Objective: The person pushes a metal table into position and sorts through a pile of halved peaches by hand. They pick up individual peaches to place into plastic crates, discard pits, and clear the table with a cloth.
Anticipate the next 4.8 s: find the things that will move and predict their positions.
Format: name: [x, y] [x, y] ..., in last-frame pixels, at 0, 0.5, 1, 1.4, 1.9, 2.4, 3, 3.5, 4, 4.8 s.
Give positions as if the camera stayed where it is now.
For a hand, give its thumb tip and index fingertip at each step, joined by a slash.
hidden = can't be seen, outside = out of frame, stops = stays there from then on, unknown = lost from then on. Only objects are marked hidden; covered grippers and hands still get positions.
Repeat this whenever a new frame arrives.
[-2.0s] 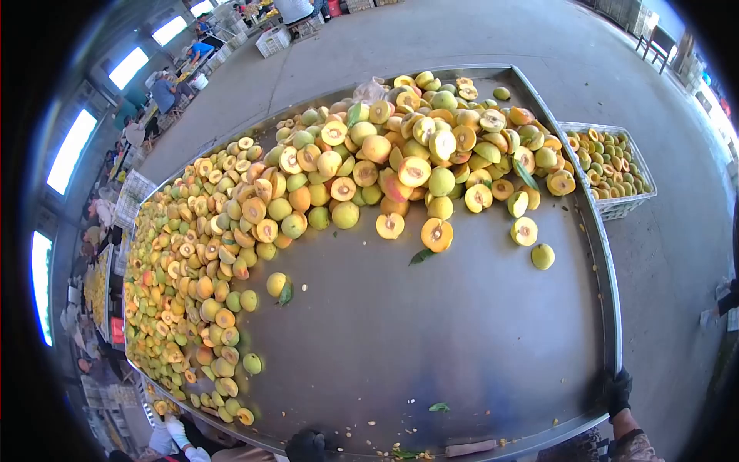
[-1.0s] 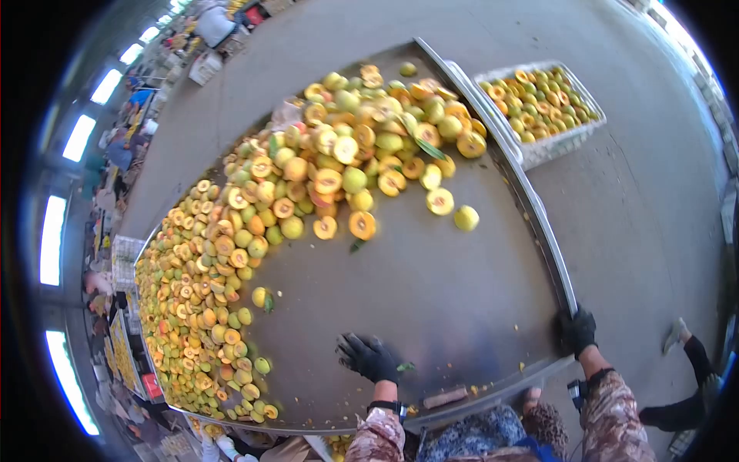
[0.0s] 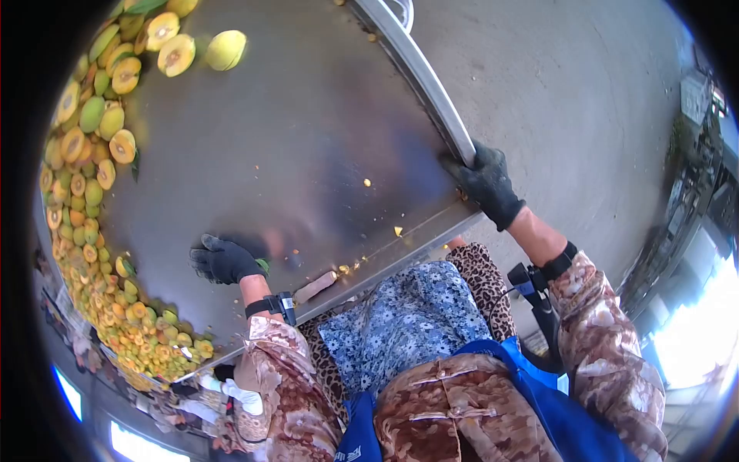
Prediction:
left hand: [204, 235]/[190, 251] [204, 236]/[191, 253] [206, 236]/[191, 252] [211, 238]/[193, 254] [207, 237]/[191, 255] [298, 183]/[245, 203] [387, 0]/[340, 6] outside outside outside
right hand: [447, 161]/[450, 154] [447, 164]/[446, 154] [447, 165]/[446, 154] [447, 164]/[449, 159] [448, 161]/[456, 145] [444, 162]/[446, 140] [453, 164]/[453, 148] [468, 101]/[458, 78] outside unknown

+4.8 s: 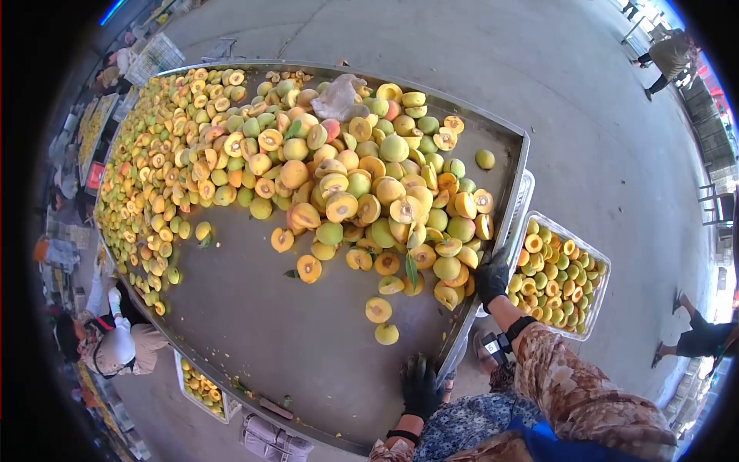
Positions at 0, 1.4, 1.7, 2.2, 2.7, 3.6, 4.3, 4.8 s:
beige cloth work glove: [339, 98] [333, 93] [330, 92] [339, 96] [381, 102] [449, 119] [305, 277] [485, 138]
heap of halved peaches: [387, 196] [387, 196] [387, 196] [356, 182] [342, 247] [400, 213] [322, 346] [359, 350]
left hand: [446, 380]/[432, 361] [290, 273]/[267, 279] [288, 279]/[266, 284] [290, 273]/[267, 279] [265, 219]/[251, 208] [395, 136]/[382, 119] [272, 316]/[265, 291] [278, 252]/[260, 241]
right hand: [486, 251]/[499, 248] [338, 114]/[323, 92] [331, 92]/[330, 92] [331, 109]/[331, 106] [319, 238]/[323, 236] [436, 122]/[440, 121] [300, 288]/[305, 279] [475, 146]/[470, 137]

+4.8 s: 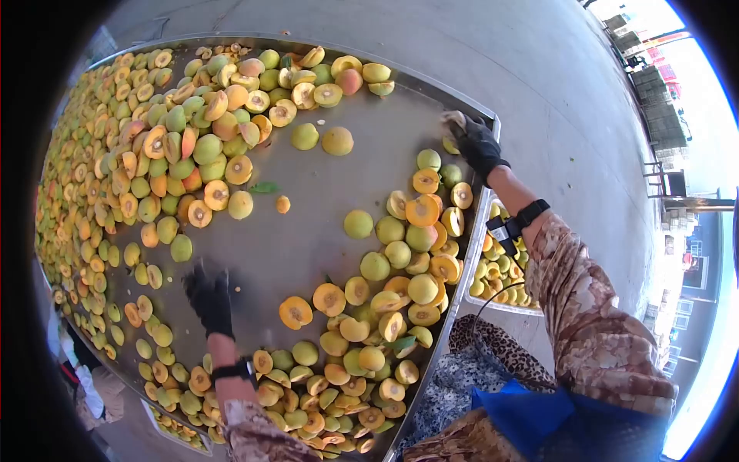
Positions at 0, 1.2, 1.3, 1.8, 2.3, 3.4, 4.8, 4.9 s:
beige cloth work glove: [457, 121] [342, 240] [347, 234] [335, 201] stops
heap of halved peaches: [335, 370] [339, 322] [356, 336] stops
left hand: [221, 273]/[198, 261] [224, 238]/[193, 239] [224, 239]/[193, 239] [228, 237]/[195, 239] [222, 236]/[188, 243] [188, 450]/[175, 455] [462, 220]/[457, 191] [458, 218]/[459, 188]
right hand: [451, 131]/[444, 120] [356, 241]/[336, 219] [342, 210]/[332, 204] [344, 87]/[342, 78] [312, 116]/[304, 110] [402, 422]/[390, 411] [541, 337]/[540, 335] [542, 319]/[540, 314]

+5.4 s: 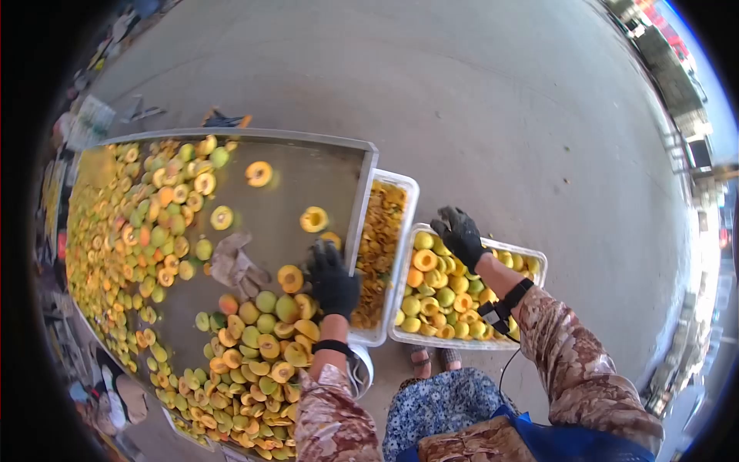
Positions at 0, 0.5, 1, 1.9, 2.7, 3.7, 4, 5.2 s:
pitted yellow peach half: [313, 219] [313, 219] [313, 219] [313, 219] [313, 219] [313, 219] [313, 219] [213, 268]
left hand: [355, 273]/[327, 242] [350, 267]/[324, 242] [338, 254]/[310, 249] [320, 246]/[304, 255] [313, 244]/[293, 261] [318, 263]/[300, 277] [320, 263]/[298, 280] [316, 267]/[294, 286]
right hand: [434, 223]/[442, 214] [341, 149]/[349, 141] [343, 146]/[349, 144] [347, 154]/[343, 147] [345, 153]/[345, 147] [347, 161]/[340, 149] [288, 147]/[267, 131] [214, 268]/[191, 279]

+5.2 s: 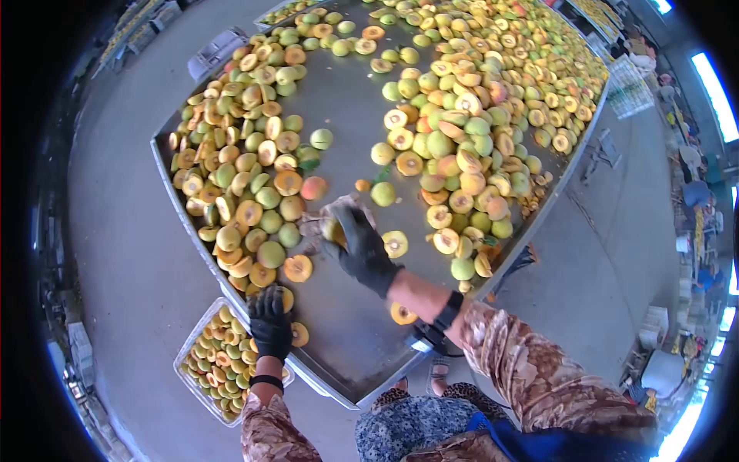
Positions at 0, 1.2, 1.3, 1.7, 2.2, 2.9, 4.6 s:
beige cloth work glove: [335, 215] [335, 215] [335, 215] [333, 224] [310, 234] stops
handful of peach pits: [536, 193] [536, 193] [536, 193] [536, 193] [536, 193] [536, 193] [508, 210]
heap of halved peaches: [237, 162] [237, 162] [237, 162] [237, 162] [237, 162] [277, 158] [267, 174]
right hand: [327, 240]/[333, 203] [481, 263]/[501, 231] [476, 269]/[497, 234] [411, 261]/[428, 225] [456, 206]/[480, 176] [416, 151]/[434, 142] [509, 202]/[510, 202]

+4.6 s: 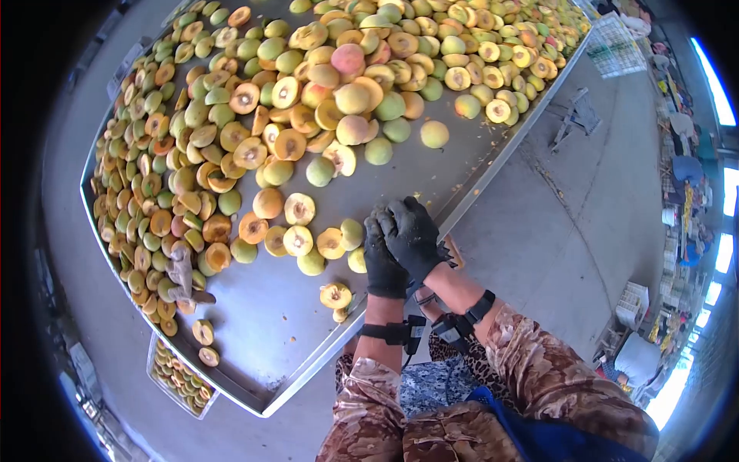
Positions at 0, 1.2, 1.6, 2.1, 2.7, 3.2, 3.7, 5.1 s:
handful of peach pits: [389, 225] [319, 286] [252, 339] [218, 431] hidden hidden hidden hidden
left hand: [374, 225]/[388, 209] [283, 280]/[306, 257] [225, 339]/[232, 325] [206, 437]/[202, 429] [200, 406]/[196, 393] [286, 337]/[282, 328] [345, 314]/[325, 308] [290, 346]/[289, 341]
right hand: [383, 219]/[389, 216] [321, 307]/[313, 300] [293, 341]/[285, 329] [254, 339]/[234, 327] [279, 360]/[263, 346] [379, 259]/[373, 246] [342, 195]/[352, 180] [360, 229]/[352, 227]

